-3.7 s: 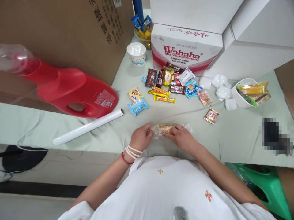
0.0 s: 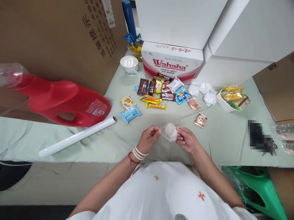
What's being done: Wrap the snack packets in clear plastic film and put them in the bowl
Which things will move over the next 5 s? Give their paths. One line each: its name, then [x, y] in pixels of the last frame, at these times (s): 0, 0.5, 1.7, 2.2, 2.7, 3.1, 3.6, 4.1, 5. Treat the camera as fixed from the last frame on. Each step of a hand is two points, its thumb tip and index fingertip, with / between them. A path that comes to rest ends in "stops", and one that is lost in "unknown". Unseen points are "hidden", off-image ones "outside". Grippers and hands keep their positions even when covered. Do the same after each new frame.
clear plastic film sheet: [170, 132] [165, 124] [161, 131] [167, 140] [168, 143] [167, 141] [163, 139] [162, 132] [169, 129]
left hand: [164, 131]/[162, 134] [162, 129]/[159, 132] [151, 129]/[145, 129] [162, 135]/[161, 132] [168, 132]/[163, 136] [166, 138]/[164, 136] [163, 132]/[161, 135] [151, 126]/[149, 130] [156, 118]/[154, 124]
right hand: [176, 128]/[178, 133] [180, 125]/[178, 130] [166, 142]/[161, 140] [170, 148]/[163, 147] [178, 145]/[173, 142] [170, 135]/[170, 135] [163, 136]/[165, 135] [183, 134]/[184, 136] [184, 123]/[184, 125]

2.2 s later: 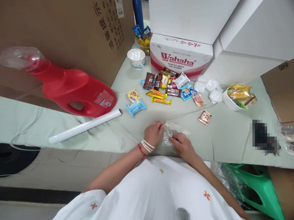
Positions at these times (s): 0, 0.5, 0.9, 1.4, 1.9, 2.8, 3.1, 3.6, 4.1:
clear plastic film sheet: [171, 133] [173, 135] [172, 134] [169, 131] [167, 124] [175, 122] [176, 124] [180, 121] [171, 125]
left hand: [166, 128]/[165, 126] [173, 125]/[167, 130] [172, 131]/[169, 130] [168, 125]/[166, 128] [156, 119]/[154, 123] [160, 112]/[159, 118] [153, 109]/[152, 114] [165, 126]/[166, 117] [162, 135]/[161, 118]
right hand: [174, 141]/[167, 140] [182, 139]/[177, 136] [175, 129]/[174, 129] [168, 129]/[169, 129] [187, 128]/[188, 130] [189, 117]/[188, 120] [196, 120]/[195, 122] [196, 122]/[196, 126] [173, 96]/[174, 88]

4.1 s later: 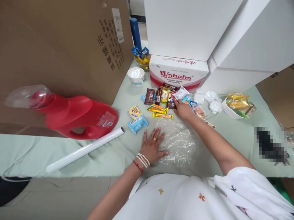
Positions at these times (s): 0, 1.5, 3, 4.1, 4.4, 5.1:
clear plastic film sheet: [177, 142] [177, 142] [174, 138] [170, 140] [172, 140] [176, 141]
narrow brown snack packet: [172, 105] [173, 142] [174, 141] [169, 140] [171, 139] [175, 141]
wide brown snack packet: [150, 97] [172, 142] [174, 141] [169, 140] [171, 139] [175, 141]
left hand: [167, 152]/[165, 134] [161, 154]/[161, 139] [158, 142]/[159, 144] [156, 139]/[160, 140] [159, 132]/[155, 127] [170, 139]/[170, 135]
right hand: [175, 110]/[175, 102] [178, 147]/[175, 137] [189, 138]/[189, 139] [173, 151]/[170, 155] [173, 152]/[170, 155] [182, 141]/[180, 136]

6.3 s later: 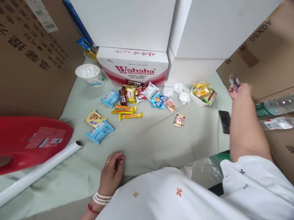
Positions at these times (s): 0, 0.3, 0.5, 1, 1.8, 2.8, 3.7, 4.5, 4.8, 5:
clear plastic film sheet: [199, 95] [208, 87] [208, 87] [209, 88] hidden hidden hidden hidden hidden hidden
narrow brown snack packet: [199, 95] [208, 87] [208, 87] [209, 88] hidden hidden hidden hidden hidden hidden
wide brown snack packet: [199, 95] [208, 87] [208, 87] [209, 88] hidden hidden hidden hidden hidden hidden
white bowl of wrapped snacks: [201, 95] [201, 95] [201, 95] [200, 95] [218, 87] [215, 88] stops
clear plastic film sheet: [184, 97] [184, 97] [184, 97] [184, 97] [184, 97] [187, 97] [152, 135] [144, 141] [154, 139] [153, 136]
left hand: [122, 160]/[124, 154] [123, 162]/[126, 157] [124, 162]/[126, 157] [124, 162]/[126, 157] [125, 162]/[126, 157] [128, 159]/[130, 157] [140, 138]/[142, 141] [137, 136]/[136, 137] [135, 135]/[137, 138] [140, 138]/[143, 135]

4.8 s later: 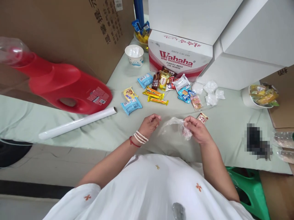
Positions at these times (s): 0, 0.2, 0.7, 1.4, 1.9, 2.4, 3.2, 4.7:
clear plastic film sheet: [177, 126] [177, 123] [174, 121] [173, 119] [174, 130] [168, 131] [170, 135] [169, 132]
left hand: [163, 116]/[161, 120] [166, 120]/[166, 120] [165, 120]/[162, 126] [157, 117]/[164, 126] [168, 126]/[166, 130] [155, 119]/[163, 123] [153, 130]/[148, 121] [156, 133]/[160, 123]
right hand: [184, 123]/[184, 124] [185, 121]/[186, 121] [196, 115]/[197, 116] [164, 135]/[165, 136] [182, 144]/[183, 149] [182, 124]/[182, 125] [192, 137]/[194, 134] [167, 95]/[168, 96]

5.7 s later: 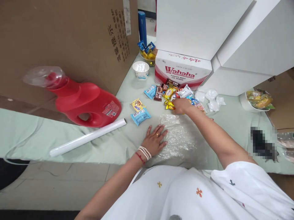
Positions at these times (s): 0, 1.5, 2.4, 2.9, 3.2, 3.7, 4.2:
clear plastic film sheet: [178, 139] [178, 139] [179, 128] [178, 127] [178, 134] [187, 132] [187, 134]
bunch of yellow snack sticks: [170, 105] [178, 134] [182, 134] [182, 134] [176, 133] [183, 130] [186, 134]
left hand: [167, 142]/[168, 130] [157, 141]/[164, 130] [159, 129]/[157, 132] [164, 127]/[157, 115] [160, 127]/[163, 126] [177, 129]/[181, 129] [182, 131]/[184, 128]
right hand: [175, 111]/[175, 105] [185, 144]/[182, 131] [193, 127]/[192, 129] [179, 121]/[176, 121] [183, 139]/[174, 137] [181, 139]/[175, 139] [198, 132]/[198, 132]

